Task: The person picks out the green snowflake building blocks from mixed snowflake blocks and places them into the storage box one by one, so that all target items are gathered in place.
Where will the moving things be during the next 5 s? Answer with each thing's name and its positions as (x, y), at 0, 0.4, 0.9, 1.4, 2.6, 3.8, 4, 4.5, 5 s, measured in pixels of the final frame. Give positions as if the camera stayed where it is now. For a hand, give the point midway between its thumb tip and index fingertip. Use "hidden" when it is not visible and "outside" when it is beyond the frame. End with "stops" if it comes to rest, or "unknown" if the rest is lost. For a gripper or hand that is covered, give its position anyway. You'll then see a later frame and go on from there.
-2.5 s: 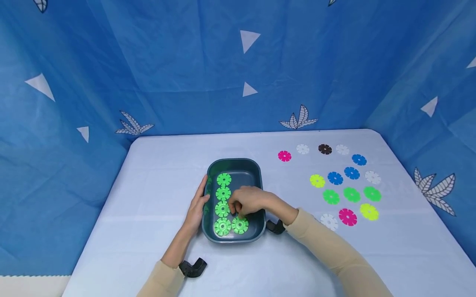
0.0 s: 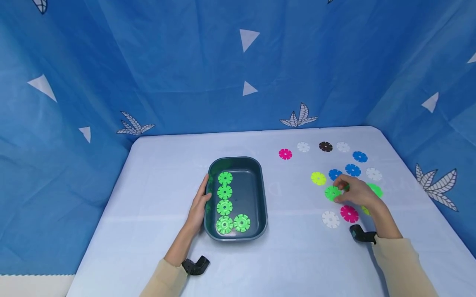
green snowflake block: (332, 193) (333, 193) (327, 190) (288, 179) (240, 200) (241, 206) stops
right hand: (335, 195) (337, 192) (331, 187) (292, 176) (240, 197) (241, 204) (242, 204) (240, 204) (259, 189)

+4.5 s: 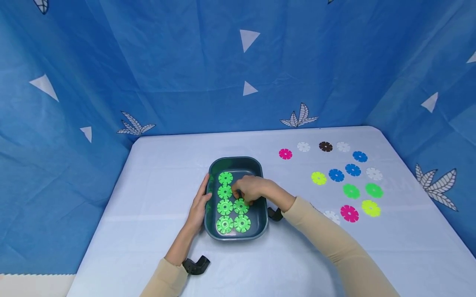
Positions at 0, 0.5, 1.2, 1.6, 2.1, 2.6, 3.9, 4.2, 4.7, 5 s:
green snowflake block: (351, 191) (351, 191) (351, 191) (351, 191) (351, 190) (351, 190) (253, 171) (241, 180) (240, 188) (240, 190)
right hand: (241, 204) (260, 189) (356, 182) (356, 190) (354, 193) (356, 189) (256, 168) (242, 176) (241, 183) (242, 185)

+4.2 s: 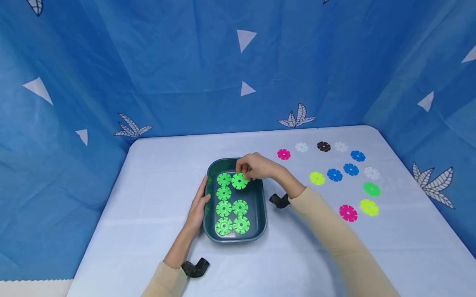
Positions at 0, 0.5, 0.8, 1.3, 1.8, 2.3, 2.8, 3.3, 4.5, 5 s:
green snowflake block: (239, 181) (238, 189) stops
right hand: (241, 177) (239, 184) (241, 186) (240, 187) (240, 186) (250, 176) (329, 180) (379, 179) (379, 190) (375, 182)

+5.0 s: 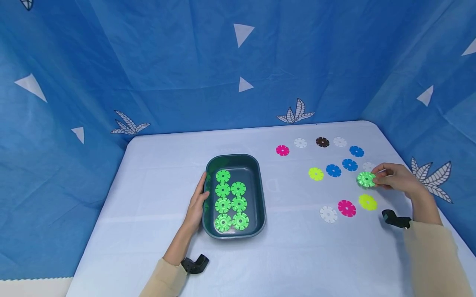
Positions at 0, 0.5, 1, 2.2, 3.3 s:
green snowflake block: (367, 179) (332, 165) (283, 154) (235, 171) (237, 173)
right hand: (374, 178) (338, 162) (289, 151) (237, 166) (240, 167)

